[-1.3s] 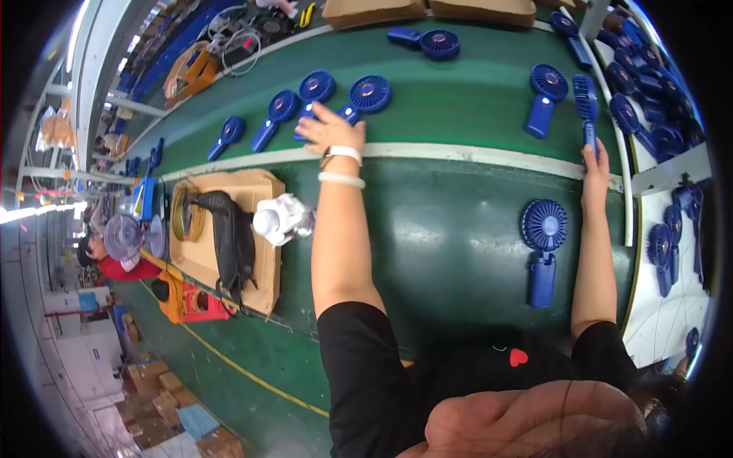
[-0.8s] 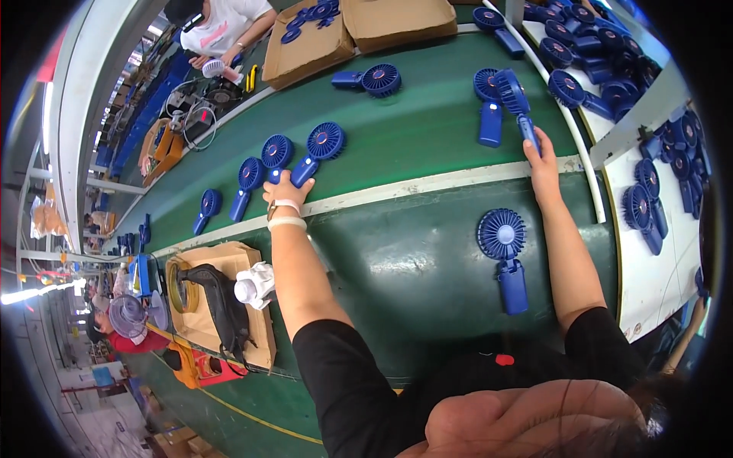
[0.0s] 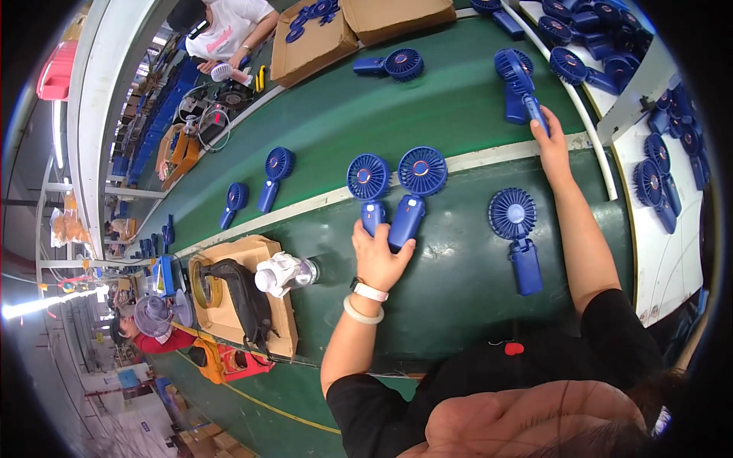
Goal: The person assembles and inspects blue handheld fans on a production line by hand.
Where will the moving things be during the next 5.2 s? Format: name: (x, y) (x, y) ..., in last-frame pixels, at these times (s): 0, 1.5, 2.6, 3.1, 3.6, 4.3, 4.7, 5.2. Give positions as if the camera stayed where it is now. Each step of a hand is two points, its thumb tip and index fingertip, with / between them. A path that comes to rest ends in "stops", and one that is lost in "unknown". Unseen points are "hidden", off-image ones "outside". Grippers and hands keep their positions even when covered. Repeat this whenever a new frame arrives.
blue handheld fan: (526, 90) (519, 92) (565, 172) (526, 181) stops
blue handheld fan: (370, 196) (437, 218) stops
blue handheld fan: (416, 192) (476, 240) stops
blue handheld fan: (274, 177) (274, 177) (384, 168) (387, 181) (384, 185) (379, 186) (382, 185) (372, 182)
blue handheld fan: (388, 65) (388, 65) (388, 65) (388, 65) (388, 65) (463, 56) (468, 52) (441, 105)
left hand: (410, 243)/(387, 226) (323, 197)/(286, 180) (386, 198)/(401, 177) (411, 213)/(403, 182) (403, 201)/(396, 185) (402, 201)/(391, 183) (404, 198)/(391, 179) (410, 201)/(386, 177)
right hand: (533, 118)/(540, 107) (533, 120)/(537, 110) (578, 206)/(588, 181) (525, 103)/(515, 80) (476, 69)/(476, 46) (481, 60)/(459, 38) (471, 75)/(473, 47) (468, 113)/(437, 124)

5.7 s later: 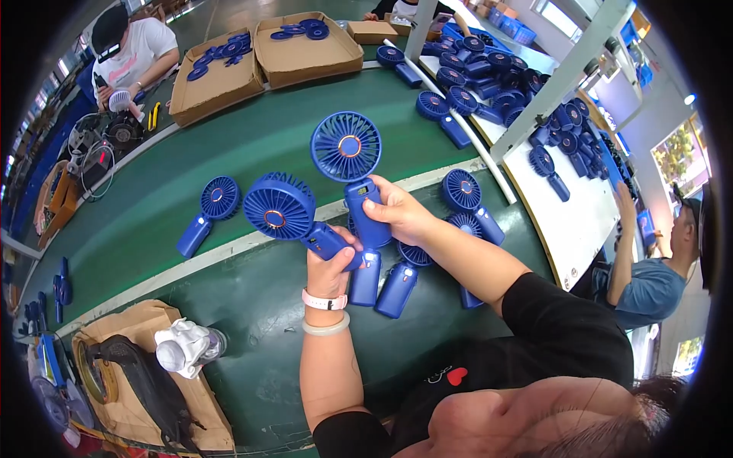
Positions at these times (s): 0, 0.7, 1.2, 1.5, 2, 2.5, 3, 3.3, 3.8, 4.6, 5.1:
blue handheld fan: (305, 226) (306, 225) (296, 228) (298, 227) (300, 225) (293, 232) (289, 231) (289, 231) (290, 232) (295, 229) (297, 230)
blue handheld fan: (355, 175) (356, 181) (359, 178) (364, 173) (364, 172) (318, 208) (311, 206) (312, 205) (313, 208) (321, 203) (323, 203)
blue handheld fan: (211, 213) (211, 213) (211, 213) (211, 213) (211, 213) (211, 213) (211, 213) (304, 153) (361, 140) (388, 147) (392, 152)
left hand: (351, 249)/(338, 229) (350, 256)/(334, 212) (340, 254)/(321, 209) (341, 254)/(323, 208) (342, 254)/(335, 205) (328, 268)/(327, 214) stops
right hand: (366, 202)/(350, 184) (360, 208)/(350, 187) (365, 208)/(354, 187) (368, 202)/(358, 188) (359, 206)/(355, 182) (348, 186)/(333, 168) (311, 163)/(303, 144) (322, 172)/(319, 144) (394, 157)/(355, 166) (402, 175)/(361, 187) (382, 193)/(364, 183)

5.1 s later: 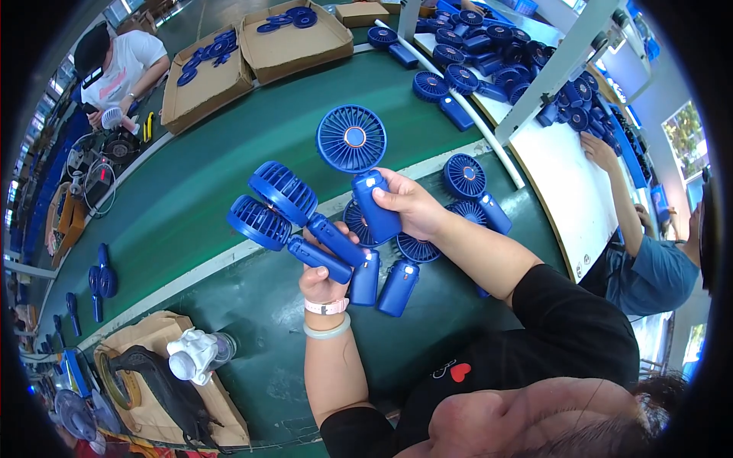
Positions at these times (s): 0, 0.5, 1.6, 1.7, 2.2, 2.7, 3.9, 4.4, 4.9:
blue handheld fan: (366, 252) (366, 252) (366, 252) (366, 252) (366, 252) (366, 252) (366, 255) (379, 284) (401, 299)
blue handheld fan: (410, 261) (410, 261) (410, 261) (410, 261) (410, 261) (410, 261) (413, 264) (412, 246) (409, 250)
blue handheld fan: (287, 239) (289, 240) (294, 244) (303, 243) (337, 167) (457, 188) (570, 181) stops
blue handheld fan: (307, 214) (310, 212) (317, 216) (323, 215) (373, 159) (482, 188) (584, 176) stops
blue handheld fan: (361, 168) (365, 174) (363, 172) (343, 173) (438, 148) (554, 191) (619, 194) hidden hidden
left hand: (325, 272)/(316, 213) (336, 263)/(320, 215) (341, 271)/(328, 212) (355, 266)/(333, 212) (294, 252)/(299, 223) (331, 232)/(325, 223) (345, 276)/(329, 257) (335, 306)/(352, 274) (359, 316)/(365, 273)
right hand: (375, 192)/(358, 180) (369, 200)/(359, 177) (363, 198)/(354, 175) (355, 228)/(349, 180) (431, 163)/(357, 169) (526, 209)/(479, 195) (408, 323)/(395, 297) (426, 269)/(410, 242) (439, 244)/(395, 261)

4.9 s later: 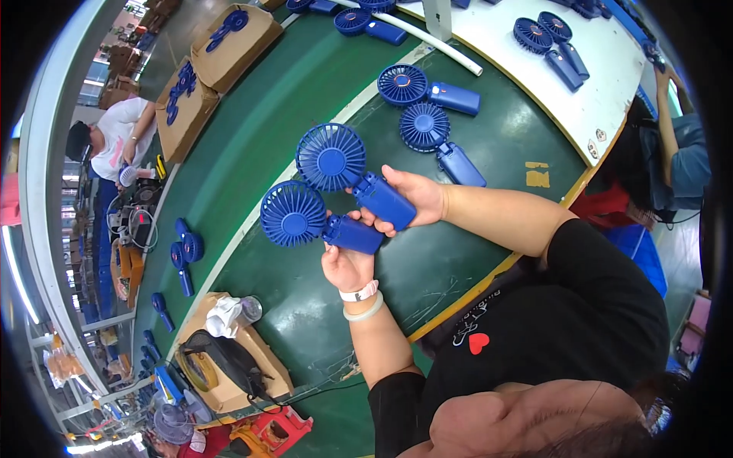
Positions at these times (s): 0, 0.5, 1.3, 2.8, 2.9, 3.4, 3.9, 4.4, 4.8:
blue handheld fan: (354, 177) (359, 182) (353, 176) (364, 161) (364, 158) (360, 161) (360, 164) (362, 180) (363, 176)
left hand: (329, 249)/(329, 210) (322, 236)/(329, 211) (319, 240)/(322, 215) (348, 228)/(329, 216) (349, 230)/(331, 215) (348, 230)/(331, 214) (344, 231)/(328, 214) (365, 233)/(347, 222) (367, 248)/(337, 203)
right hand: (384, 162)/(350, 191) (372, 180)/(365, 199) (379, 220)/(357, 190) (383, 163)/(365, 177) (384, 165)/(364, 173) (383, 167)/(364, 178) (386, 159)/(363, 176) (376, 196)/(362, 178) (376, 195)/(362, 177)

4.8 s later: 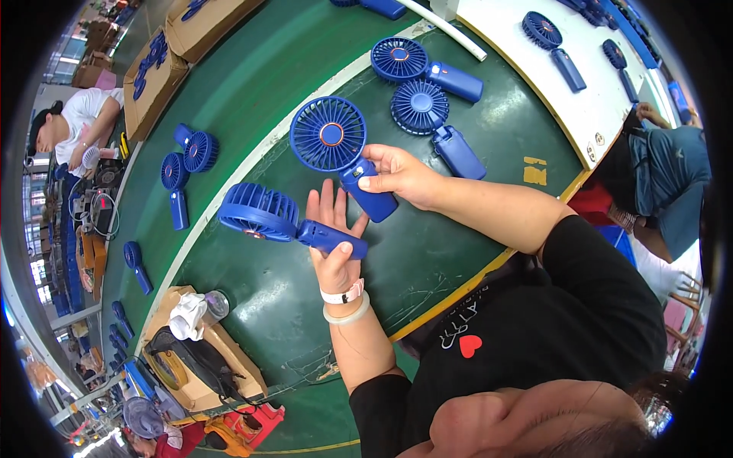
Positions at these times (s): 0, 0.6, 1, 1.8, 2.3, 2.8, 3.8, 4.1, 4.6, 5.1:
blue handheld fan: (291, 224) (291, 215) (282, 231) (276, 229) (280, 227) (280, 227) (281, 228) (283, 225) (277, 236) (309, 131)
blue handheld fan: (344, 159) (311, 184) (294, 197) (286, 197) (291, 195) (292, 195) (295, 195) (301, 195) (293, 205) (321, 161)
blue handheld fan: (435, 126) (435, 126) (435, 126) (333, 154) (335, 149) (334, 150) (337, 149) (321, 155) (311, 172) (351, 203)
left hand: (349, 244)/(313, 189) (333, 253)/(316, 189) (333, 262)/(299, 203) (324, 252)/(293, 203) (325, 252)/(295, 204) (326, 253)/(297, 203) (330, 246)/(312, 201) (330, 250)/(318, 197) (323, 260)/(315, 203) (387, 224)/(342, 196)
right hand: (360, 182)/(343, 160) (360, 218)/(334, 180) (439, 180)/(425, 144) (348, 174)/(333, 163) (350, 174)/(332, 155) (350, 178)/(331, 154) (346, 172)/(333, 156) (342, 194)/(333, 153) (344, 197)/(321, 168) (363, 233)/(323, 191)

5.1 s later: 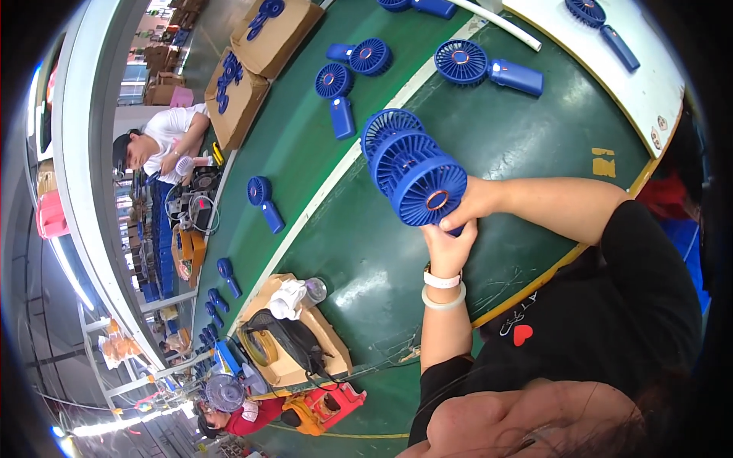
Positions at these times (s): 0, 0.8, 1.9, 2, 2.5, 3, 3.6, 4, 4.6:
blue handheld fan: (487, 68) (487, 68) (487, 68) (487, 68) (487, 68) (487, 68) (487, 68) (487, 68) (415, 150)
blue handheld fan: (392, 137) (375, 166) (393, 178) (394, 171) (396, 167) (421, 139) (591, 21) (597, 11) (597, 11)
blue handheld fan: (405, 163) (389, 184) (413, 176) (414, 165) (418, 156) (442, 132) (596, 9) outside outside
blue handheld fan: (435, 199) (432, 209) (440, 169) (443, 159) (447, 145) (463, 127) (600, 0) hidden hidden
left hand: (469, 217)/(428, 193) (420, 213)/(414, 198) (426, 212)/(430, 221) (431, 217)/(432, 231) (445, 216)/(407, 202) (449, 220)/(449, 222) (421, 216)/(381, 202) (422, 217)/(382, 202) (441, 218)/(393, 197)
right hand: (445, 227)/(410, 190) (448, 239)/(418, 216) (453, 181)/(421, 180) (454, 169)/(422, 177) (457, 145)/(421, 163) (462, 142)/(437, 142) (600, 34)/(602, 0) (517, 82)/(506, 50) (441, 141)/(417, 162)

